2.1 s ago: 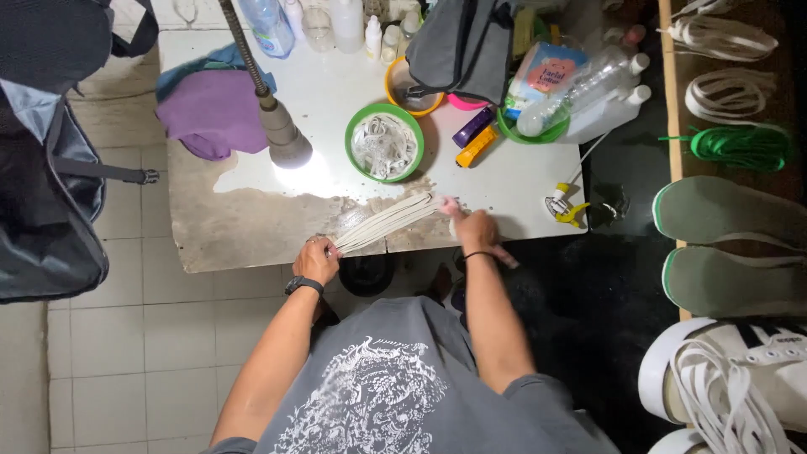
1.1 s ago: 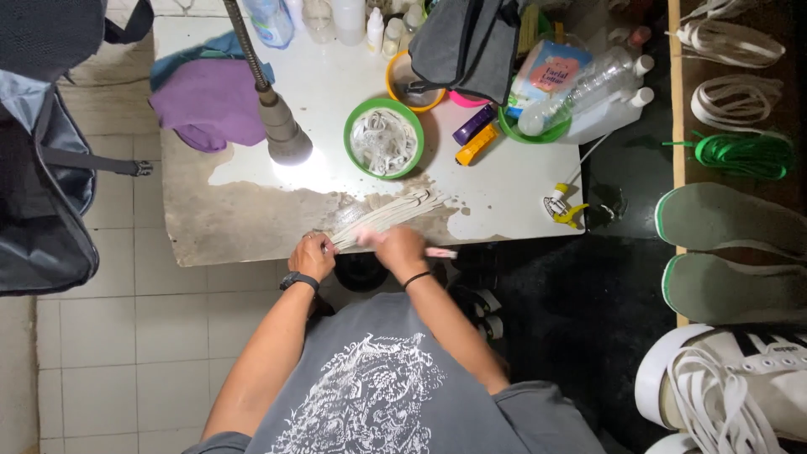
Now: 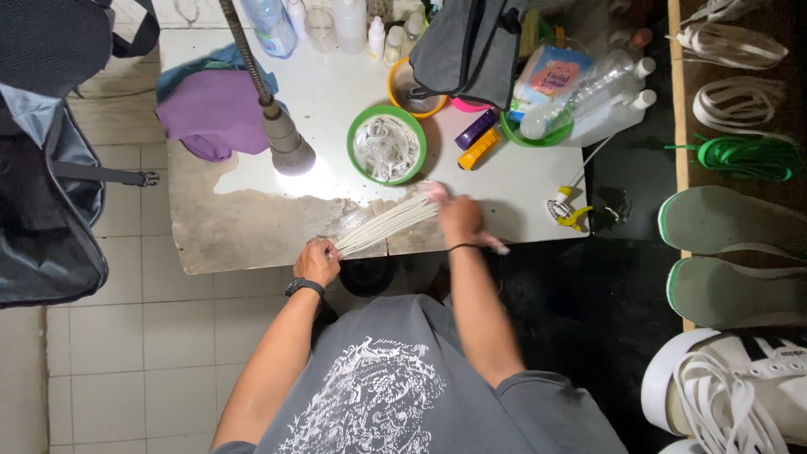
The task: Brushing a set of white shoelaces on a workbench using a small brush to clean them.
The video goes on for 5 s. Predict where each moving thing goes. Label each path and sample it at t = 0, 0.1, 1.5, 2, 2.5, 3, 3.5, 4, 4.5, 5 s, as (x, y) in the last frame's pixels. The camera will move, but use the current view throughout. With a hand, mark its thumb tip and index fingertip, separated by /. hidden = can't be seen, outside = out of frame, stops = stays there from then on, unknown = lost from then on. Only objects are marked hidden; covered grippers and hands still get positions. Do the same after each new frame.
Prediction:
white shoelace bundle: (386, 224) (381, 224) (415, 213) (369, 230) (432, 216) (400, 229) (397, 230) (412, 226) (427, 215) (406, 227)
small pink brush: (467, 223) (407, 234) (489, 249) (495, 279) (511, 273) (417, 251) (425, 251) (463, 245) (472, 252) (454, 244)
left hand: (339, 258)/(333, 259) (338, 259)/(333, 259) (408, 239)/(399, 205) (426, 206)/(426, 205) (389, 225)/(386, 213) (376, 268)/(352, 238) (366, 259)/(350, 237) (367, 252)/(361, 252) (402, 220)/(408, 214) (379, 255)/(365, 239)
right hand: (439, 196)/(453, 212) (383, 235)/(402, 239) (469, 222)/(482, 250) (477, 261)/(488, 286) (496, 247)/(499, 270) (381, 237)/(402, 250) (393, 234)/(406, 250) (431, 221)/(449, 236) (458, 231)/(464, 248) (424, 217)/(433, 242)

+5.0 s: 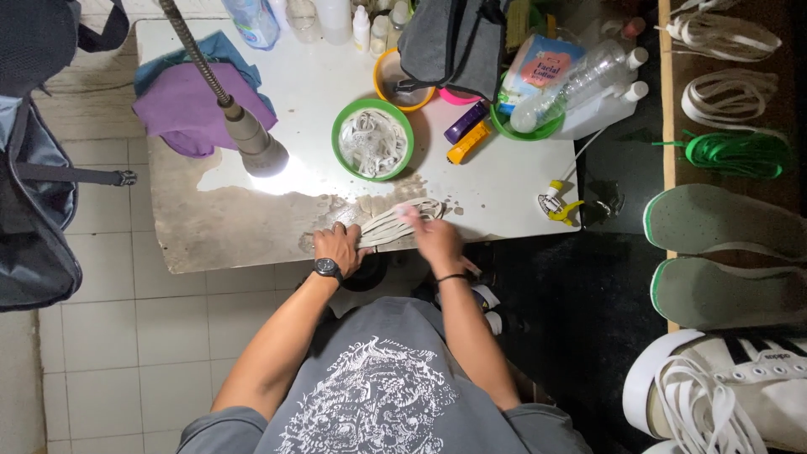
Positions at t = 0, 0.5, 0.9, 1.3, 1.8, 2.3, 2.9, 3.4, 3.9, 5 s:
white shoelace bundle: (393, 223) (400, 224) (409, 214) (399, 217) (375, 226) (376, 222) (382, 224) (382, 226) (391, 220) (385, 227)
small pink brush: (440, 241) (448, 236) (468, 248) (463, 255) (433, 243) (423, 234) (458, 233) (448, 232) (406, 255) (442, 235)
left hand: (367, 252)/(352, 236) (355, 241)/(353, 242) (382, 223)/(371, 204) (373, 208)/(371, 208) (354, 257)/(342, 243) (348, 250)/(342, 250) (346, 250)/(341, 252) (362, 254)/(341, 245) (348, 247)/(342, 246) (353, 249)/(344, 251)
right hand: (409, 215)/(419, 239) (412, 214)/(425, 229) (449, 225)/(462, 252) (447, 235)/(458, 260) (399, 220)/(413, 243) (386, 218)/(397, 229) (429, 207)/(447, 228) (417, 206)/(430, 224) (367, 247)/(389, 254) (408, 211)/(418, 229)

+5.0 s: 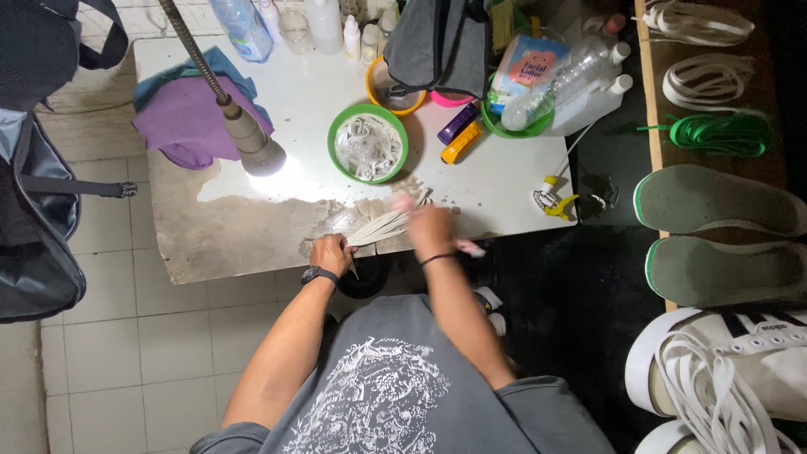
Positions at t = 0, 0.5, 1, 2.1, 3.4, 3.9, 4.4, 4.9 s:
white shoelace bundle: (382, 226) (390, 222) (382, 226) (382, 220) (388, 222) (381, 224) (400, 220) (396, 221)
small pink brush: (439, 228) (411, 253) (456, 242) (424, 242) (473, 232) (455, 227) (477, 243) (471, 272)
right hand: (403, 206)/(415, 224) (374, 244)/(392, 248) (419, 216)/(443, 237) (396, 237)/(407, 241) (440, 206)/(465, 215) (422, 196)/(437, 217) (454, 217)/(467, 244) (452, 252)/(465, 277)

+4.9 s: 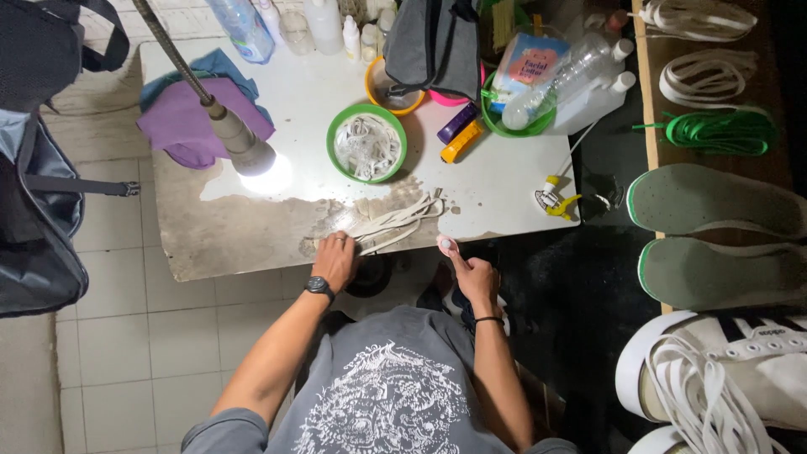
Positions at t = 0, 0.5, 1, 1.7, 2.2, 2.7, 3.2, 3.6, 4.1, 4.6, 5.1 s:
white shoelace bundle: (396, 222) (397, 223) (482, 183) (356, 226) (364, 226) (363, 225) (369, 224) (373, 224) (375, 223) (373, 223) (288, 233)
small pink brush: (469, 274) (471, 272) (501, 271) (427, 237) (424, 228) (388, 241) (443, 227) (470, 241) (488, 229) (501, 229) (448, 248)
left hand: (364, 257)/(351, 244) (357, 260)/(353, 258) (442, 217)/(456, 202) (340, 255)/(308, 230) (333, 254)/(333, 254) (334, 250)/(331, 253) (337, 250)/(331, 254) (337, 251)/(332, 255) (334, 251)/(331, 255) (325, 246)/(319, 253) (286, 228)/(276, 235)
right hand: (450, 254)/(463, 279) (452, 253)/(464, 277) (489, 250)/(486, 273) (397, 216)/(409, 236) (391, 214)/(401, 220) (354, 230)/(377, 237) (410, 203)/(433, 219) (441, 212)/(460, 230) (455, 196)/(473, 221) (477, 197)/(489, 223) (429, 226)/(448, 251)

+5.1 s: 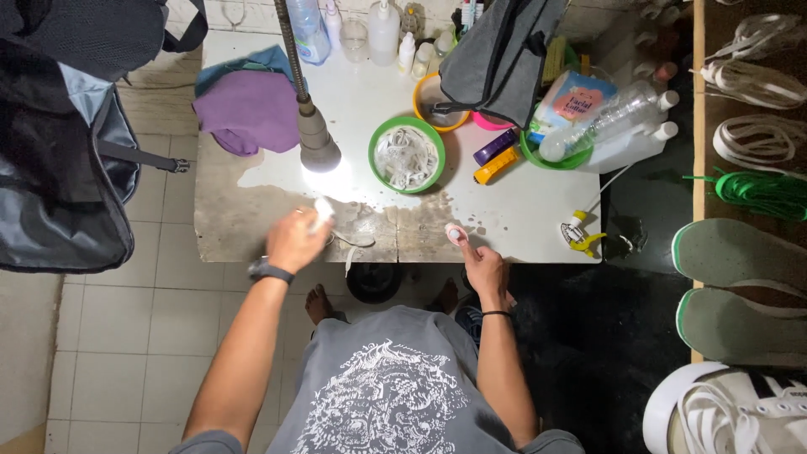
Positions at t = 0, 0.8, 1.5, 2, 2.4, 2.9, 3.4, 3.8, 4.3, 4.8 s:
white shoelace bundle: (333, 227) (277, 210) stops
small pink brush: (480, 265) (495, 249) (504, 225) (512, 228) stops
white shoelace bundle: hidden hidden (406, 155) (408, 137) (410, 126) (415, 121) (409, 112) (416, 130) (424, 135) (441, 142)
left hand: (329, 222)/(317, 227) (354, 206)/(350, 187) (406, 157)/(411, 154) (407, 131)/(406, 120) (431, 139)/(417, 92) (415, 126)/(418, 128) (414, 114)/(421, 117) (417, 136)/(419, 135) (427, 135)/(429, 130) (434, 151)/(434, 148)
right hand: (464, 241)/(479, 268) (481, 236)/(485, 237) (472, 213)/(477, 200) (411, 144)/(421, 152) (419, 119)/(422, 120) (425, 126)/(429, 119) (411, 140)/(418, 146) (417, 121)/(417, 118) (427, 117)/(436, 120) (461, 127)/(461, 132)

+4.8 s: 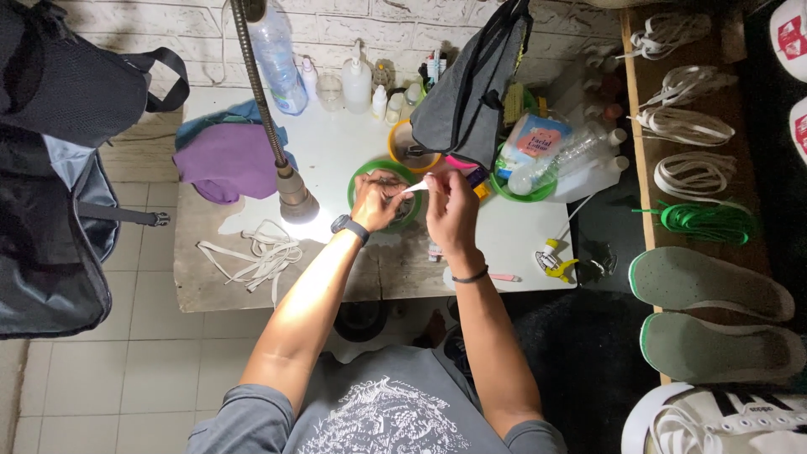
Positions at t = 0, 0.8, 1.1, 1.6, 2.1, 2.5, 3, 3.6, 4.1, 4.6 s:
white shoelace bundle: (415, 188) (430, 216) (409, 190) (419, 194) (457, 214) (444, 232) (439, 238) (395, 268) (408, 271) (380, 278)
left hand: (409, 194)/(410, 192) (407, 187)/(410, 184) (406, 184)/(412, 178) (394, 192)/(397, 187) (383, 202)/(384, 200) (439, 231)/(457, 208) (429, 238)/(430, 236) (392, 289)/(390, 274) (419, 276)/(428, 256) (362, 291)/(374, 270)
right hand: (432, 177)/(433, 180) (452, 201)/(448, 199) (409, 190)/(417, 206) (437, 196)/(444, 227) (480, 184)/(489, 231) (459, 221)/(472, 252) (426, 263)/(436, 256) (408, 273)/(409, 274) (390, 297)/(391, 265) (375, 279)/(386, 287)

